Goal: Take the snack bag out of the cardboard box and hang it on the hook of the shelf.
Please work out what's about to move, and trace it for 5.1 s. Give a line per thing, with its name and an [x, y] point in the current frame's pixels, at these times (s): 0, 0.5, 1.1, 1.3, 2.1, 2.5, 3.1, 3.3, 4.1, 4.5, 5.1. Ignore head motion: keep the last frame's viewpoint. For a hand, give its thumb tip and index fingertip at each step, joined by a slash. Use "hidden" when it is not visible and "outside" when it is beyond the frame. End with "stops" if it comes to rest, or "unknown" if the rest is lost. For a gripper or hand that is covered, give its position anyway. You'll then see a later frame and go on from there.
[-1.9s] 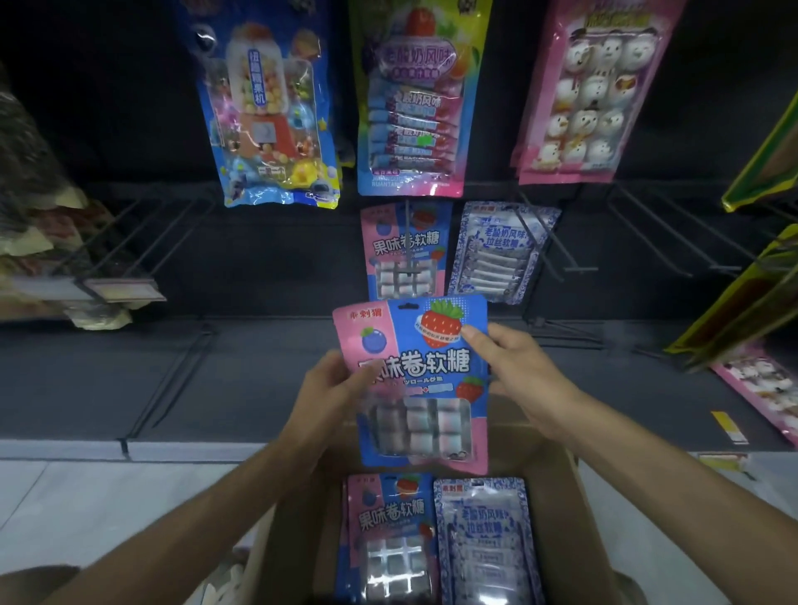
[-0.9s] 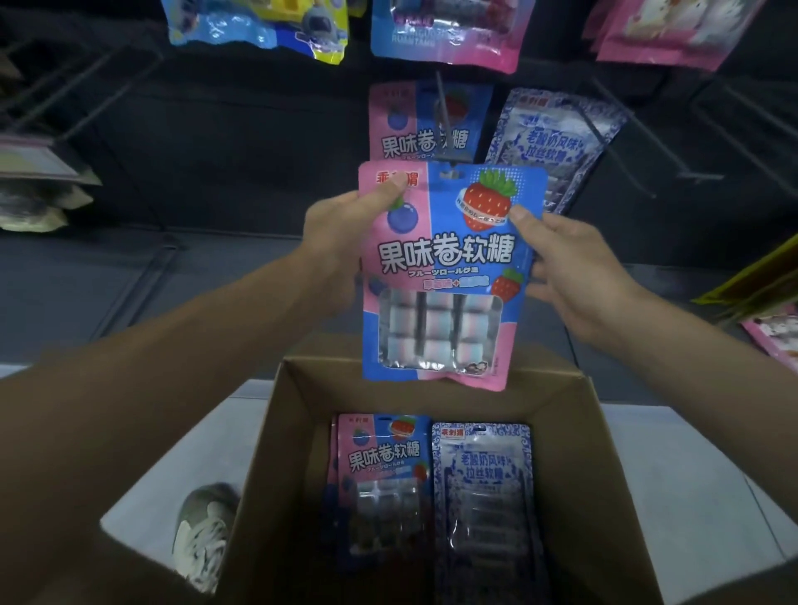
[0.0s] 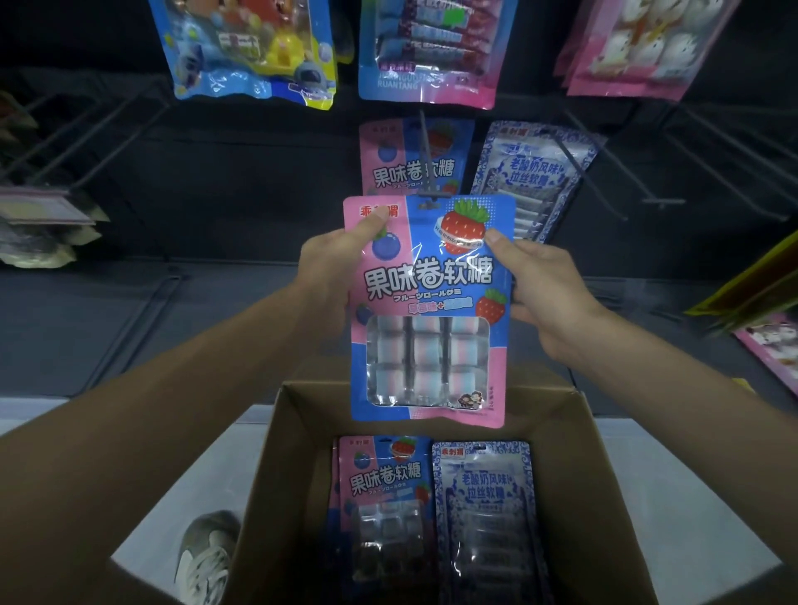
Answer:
pink and blue candy bag: [429, 309] [427, 316] [429, 290] [431, 289] [426, 256] [418, 247] [414, 223] [414, 225] [415, 193] [410, 191] [410, 186]
left hand: [390, 213]/[387, 246] [414, 335]/[410, 332] [425, 281]/[414, 296] [426, 286]/[413, 298] [381, 294]/[368, 288] [373, 284]/[362, 287] [373, 230]/[364, 236] [372, 200]/[366, 202] [373, 139]/[376, 150] [376, 145]/[360, 150] [376, 170]/[374, 160]
right hand: [483, 233]/[470, 258] [480, 227]/[469, 255] [472, 340]/[477, 327] [476, 345]/[474, 330] [462, 297]/[479, 287] [439, 296]/[457, 292] [429, 244]/[453, 221] [447, 202]/[474, 194] [447, 140]/[454, 156] [442, 156]/[466, 155] [437, 167]/[446, 172]

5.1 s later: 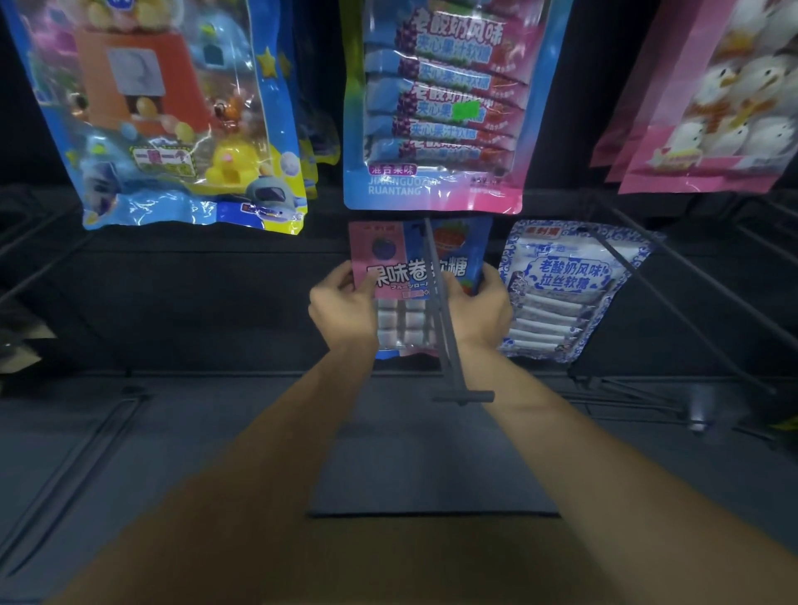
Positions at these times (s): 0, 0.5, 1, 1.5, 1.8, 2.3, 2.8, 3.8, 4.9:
pink and blue candy bag: outside outside outside outside outside outside outside outside [440, 571]
left hand: [372, 277]/[370, 267] [387, 308]/[369, 279] [383, 311]/[363, 291] [398, 331]/[345, 303] [411, 409]/[379, 355] outside outside outside outside
right hand: [448, 271]/[459, 276] [440, 299]/[459, 285] [430, 308]/[468, 285] [424, 337]/[480, 305] [437, 420]/[477, 348] outside outside outside outside

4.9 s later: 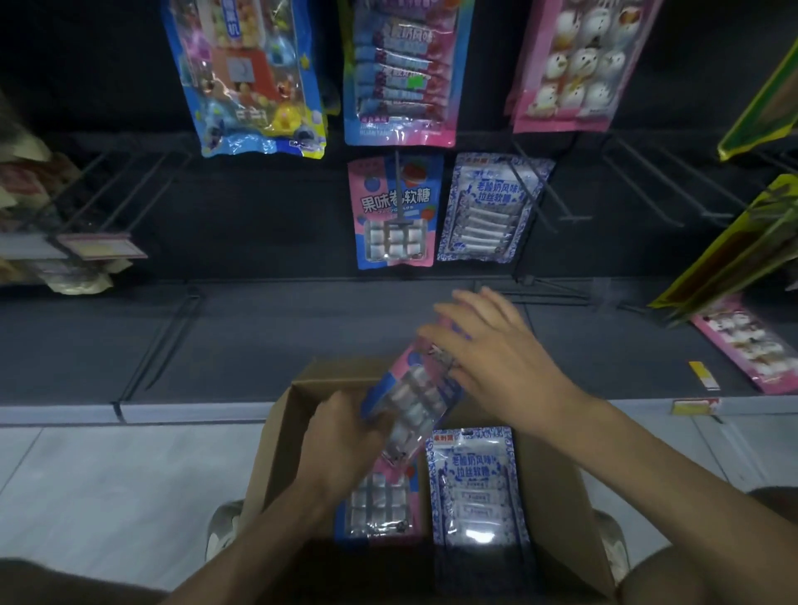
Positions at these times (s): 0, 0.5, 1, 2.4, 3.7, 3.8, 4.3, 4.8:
pink and blue candy bag: [415, 397] [436, 334] [454, 350] [407, 291] [409, 302] [409, 298] [404, 298] [405, 303]
left hand: [394, 411]/[389, 422] [412, 385]/[416, 390] [417, 342]/[411, 347] [367, 226]/[372, 253] [379, 237]/[383, 260] [377, 235]/[384, 255] [369, 236]/[374, 261] [385, 280]/[383, 304]
right hand: [461, 378]/[428, 332] [472, 313]/[496, 304] [499, 316]/[492, 334] [439, 244]/[436, 254] [446, 249]/[442, 267] [445, 245]/[442, 265] [433, 239]/[435, 268] [435, 239]/[442, 268]

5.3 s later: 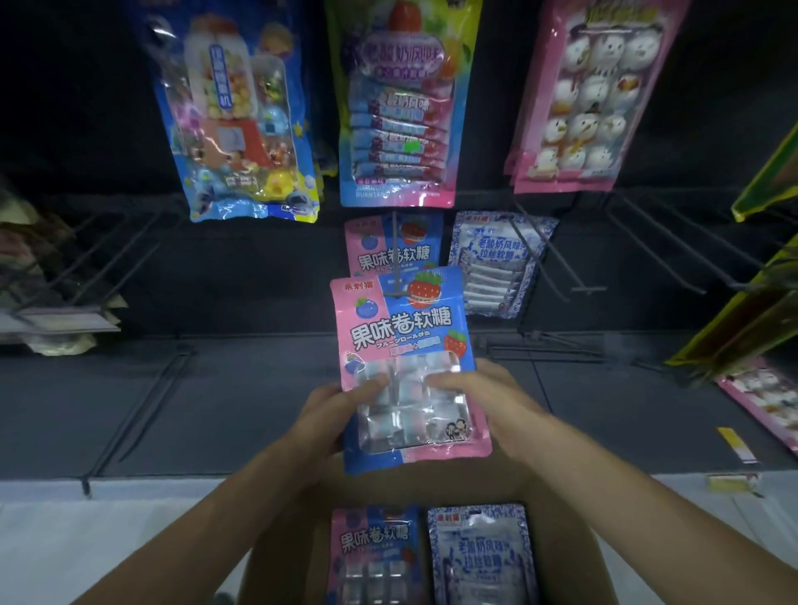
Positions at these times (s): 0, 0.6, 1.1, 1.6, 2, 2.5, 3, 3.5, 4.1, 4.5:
pink and blue candy bag: [409, 367] [405, 337] [395, 325] [399, 307] [395, 305] [395, 296] [392, 271] stops
left hand: [387, 384]/[387, 391] [377, 386]/[365, 360] [364, 373]/[352, 343] [370, 338]/[361, 326] [353, 297]/[343, 289] [344, 252]/[346, 265] [347, 230]/[347, 238] [361, 271]/[343, 260] [370, 280]/[360, 262] [369, 278]/[354, 267]
right hand: [412, 382]/[434, 368] [430, 382]/[457, 362] [424, 370]/[442, 360] [419, 346]/[437, 332] [425, 297]/[447, 284] [437, 255]/[444, 260] [431, 229]/[430, 236] [414, 277]/[431, 265] [401, 278]/[444, 257] [408, 286]/[441, 260]

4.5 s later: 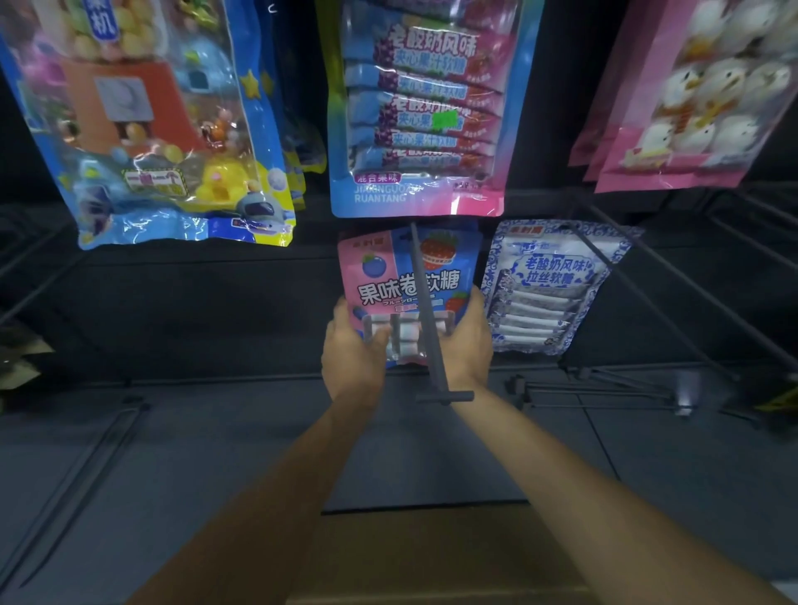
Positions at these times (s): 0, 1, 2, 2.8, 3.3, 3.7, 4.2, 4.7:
pink and blue candy bag: outside outside outside outside outside outside [450, 563] [478, 521]
left hand: [375, 316]/[353, 298] [416, 484]/[366, 390] outside outside outside outside outside outside
right hand: [428, 322]/[471, 286] [438, 466]/[472, 365] outside outside outside outside outside outside

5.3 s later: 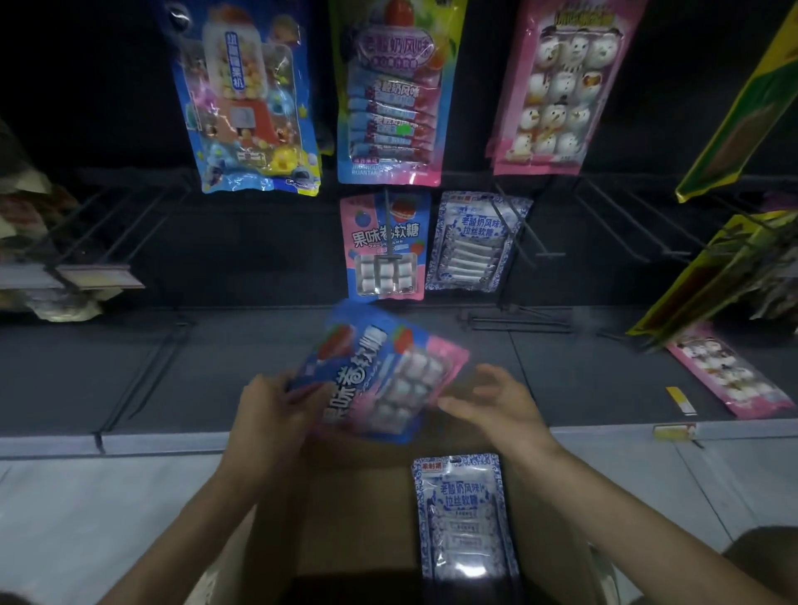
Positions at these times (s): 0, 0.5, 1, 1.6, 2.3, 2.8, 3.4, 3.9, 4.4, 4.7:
pink and blue candy bag: [379, 374] [379, 430] [385, 409] [396, 403] [392, 347] [395, 325] [392, 316] [386, 323] [386, 333] [389, 320]
left hand: [331, 385]/[328, 389] [350, 391]/[358, 378] [362, 366]/[347, 359] [375, 380]/[379, 391] [355, 294]/[359, 299] [363, 270]/[363, 278] [363, 264]/[363, 273] [364, 261]/[360, 279] [342, 262]/[340, 278] [355, 311]/[363, 337]
right hand: [436, 400]/[467, 367] [405, 443]/[410, 417] [426, 409]/[422, 390] [434, 331]/[430, 338] [417, 289]/[412, 296] [425, 273]/[420, 279] [421, 266]/[419, 271] [410, 322]/[413, 306] [408, 371]/[409, 367] [409, 342]/[412, 354]

